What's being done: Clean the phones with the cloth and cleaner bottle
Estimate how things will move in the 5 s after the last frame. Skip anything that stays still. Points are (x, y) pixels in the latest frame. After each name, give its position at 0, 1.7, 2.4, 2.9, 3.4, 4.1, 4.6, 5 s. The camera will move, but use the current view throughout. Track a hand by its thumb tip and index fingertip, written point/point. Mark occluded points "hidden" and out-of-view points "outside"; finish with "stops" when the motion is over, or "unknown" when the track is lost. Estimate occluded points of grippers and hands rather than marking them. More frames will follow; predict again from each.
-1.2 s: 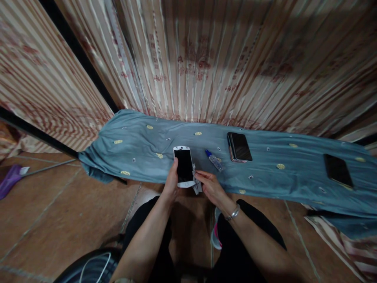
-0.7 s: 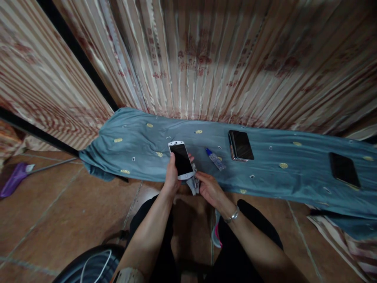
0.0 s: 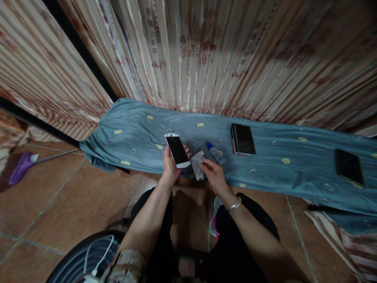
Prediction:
white smartphone: (177, 150) (194, 157) (204, 160) (207, 164) (208, 163) (200, 172) (198, 167) (194, 169)
small gray cleaning cloth: (198, 164) (196, 149) (210, 146) (214, 154) (206, 153) (196, 151) (202, 150) (193, 149)
left hand: (168, 146)/(180, 142) (193, 156)/(193, 150) (208, 166)/(204, 153) (210, 173)/(206, 158) (209, 172)/(210, 160) (194, 160)/(205, 162) (189, 157)/(202, 158) (189, 155)/(200, 153)
right hand: (198, 165)/(197, 162) (195, 156)/(193, 151) (208, 149)/(208, 147) (213, 149)/(214, 148) unknown

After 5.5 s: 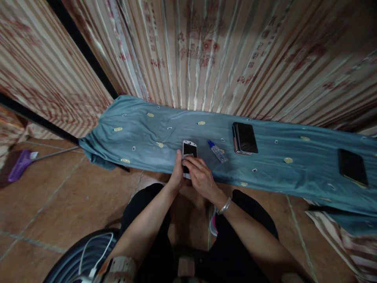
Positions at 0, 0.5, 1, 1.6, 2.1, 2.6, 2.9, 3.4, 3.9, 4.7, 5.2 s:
white smartphone: (189, 157) (187, 155) (185, 153) (190, 157) (196, 165) (195, 165) (193, 165) (188, 156) (186, 156) (186, 154) (192, 160)
small gray cleaning cloth: (188, 157) (187, 166) (193, 163) (196, 157) (201, 150) (196, 149) (195, 149) (187, 163) (186, 172) (198, 171) (202, 165)
left hand: (179, 150)/(195, 152) (174, 146)/(194, 150) (173, 145)/(193, 148) (181, 146)/(196, 149) (190, 152)/(202, 152) (190, 154)/(199, 152) (188, 153)/(196, 150) (178, 148)/(195, 151) (176, 146)/(194, 152) (177, 147)/(189, 147) (187, 153)/(197, 153)
right hand: (191, 169)/(180, 161) (192, 173)/(181, 170) (200, 171)/(189, 166) (202, 163)/(193, 157) (206, 157)/(198, 149) (202, 159)/(193, 148) (199, 161)/(190, 150) (191, 172)/(181, 166) (188, 176)/(183, 176) (198, 164)/(198, 162) (200, 159)/(199, 157)

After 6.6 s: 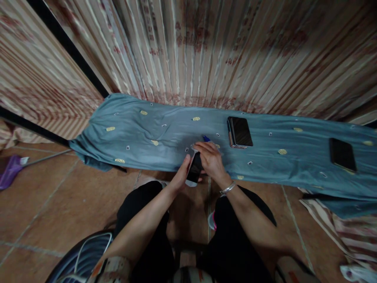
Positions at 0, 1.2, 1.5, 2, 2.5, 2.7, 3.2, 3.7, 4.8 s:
white smartphone: (194, 167) (188, 156) (185, 156) (183, 156) (180, 155) (181, 155) (184, 156) (192, 162) hidden
small gray cleaning cloth: (195, 148) (185, 164) (183, 167) (183, 167) (192, 166) (199, 164) (198, 175) (204, 165) (191, 147)
left hand: (190, 155)/(202, 157) (178, 148)/(193, 154) (175, 147)/(190, 149) (176, 148)/(190, 146) (173, 148)/(186, 145) (173, 147)/(185, 144) (174, 150)/(190, 148) (184, 155)/(198, 154) unknown
right hand: (201, 151)/(191, 147) (186, 175)/(178, 174) (186, 180)/(176, 178) (187, 180)/(178, 177) (196, 174)/(187, 172) (204, 167)/(196, 168) (198, 168)/(194, 164) (204, 160)/(200, 156) (198, 157)/(187, 147)

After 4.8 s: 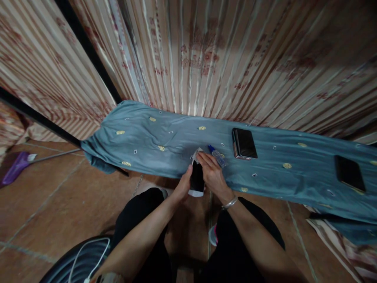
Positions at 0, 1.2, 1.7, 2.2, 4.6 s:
white smartphone: hidden (195, 175) (194, 172) (191, 161) (197, 152)
small gray cleaning cloth: (197, 155) (196, 155) (195, 158) (191, 168) (197, 154)
right hand: (203, 165)/(194, 154) (201, 169)/(192, 154) (199, 179)/(188, 162) (197, 189)/(184, 173) (199, 170)/(191, 156)

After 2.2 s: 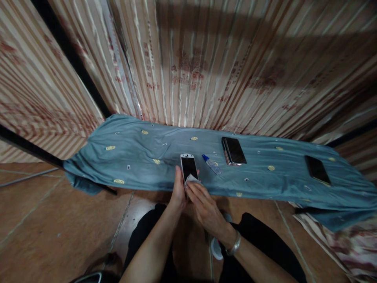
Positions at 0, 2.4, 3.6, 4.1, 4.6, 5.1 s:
white smartphone: (189, 172) (194, 163) (192, 165) (196, 165) (193, 163) (203, 177)
small gray cleaning cloth: (191, 180) (195, 165) (199, 190) (202, 187) (196, 170) (204, 159)
left hand: (177, 166)/(197, 170) (186, 161)/(198, 164) (187, 159)/(196, 161) (200, 166)/(193, 158) (192, 161)/(197, 164) (204, 167)/(209, 171)
right hand: (198, 201)/(185, 186) (198, 181)/(190, 168) (199, 176)/(197, 174) (201, 175)/(198, 172) (197, 186)/(192, 171) (206, 172)/(201, 158)

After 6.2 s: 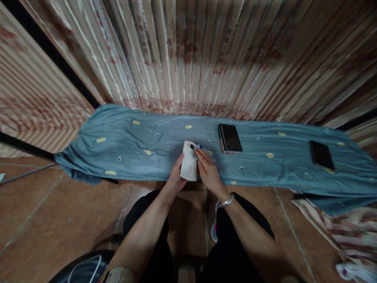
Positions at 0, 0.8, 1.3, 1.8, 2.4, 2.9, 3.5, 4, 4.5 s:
white smartphone: (189, 161) (181, 157) (184, 159) (187, 159) (193, 170) (189, 165) (191, 166) (191, 166) (194, 168)
small gray cleaning cloth: (196, 152) (187, 168) (184, 174) (184, 168) (192, 153) (192, 155) (196, 152) (192, 154) (198, 150)
left hand: (183, 154)/(192, 152) (174, 152)/(186, 152) (176, 154)/(191, 158) (178, 156)/(192, 155) (191, 159)/(198, 156) (186, 158)/(194, 155) (188, 158)/(195, 156) (187, 157)/(196, 155) (191, 160)/(198, 159)
right hand: (199, 161)/(193, 150) (193, 176)/(182, 167) (187, 175)/(178, 168) (188, 172)/(179, 161) (197, 160)/(190, 148) (196, 163)/(189, 151) (200, 160)/(193, 148) (197, 164)/(189, 152) (204, 159)/(197, 146)

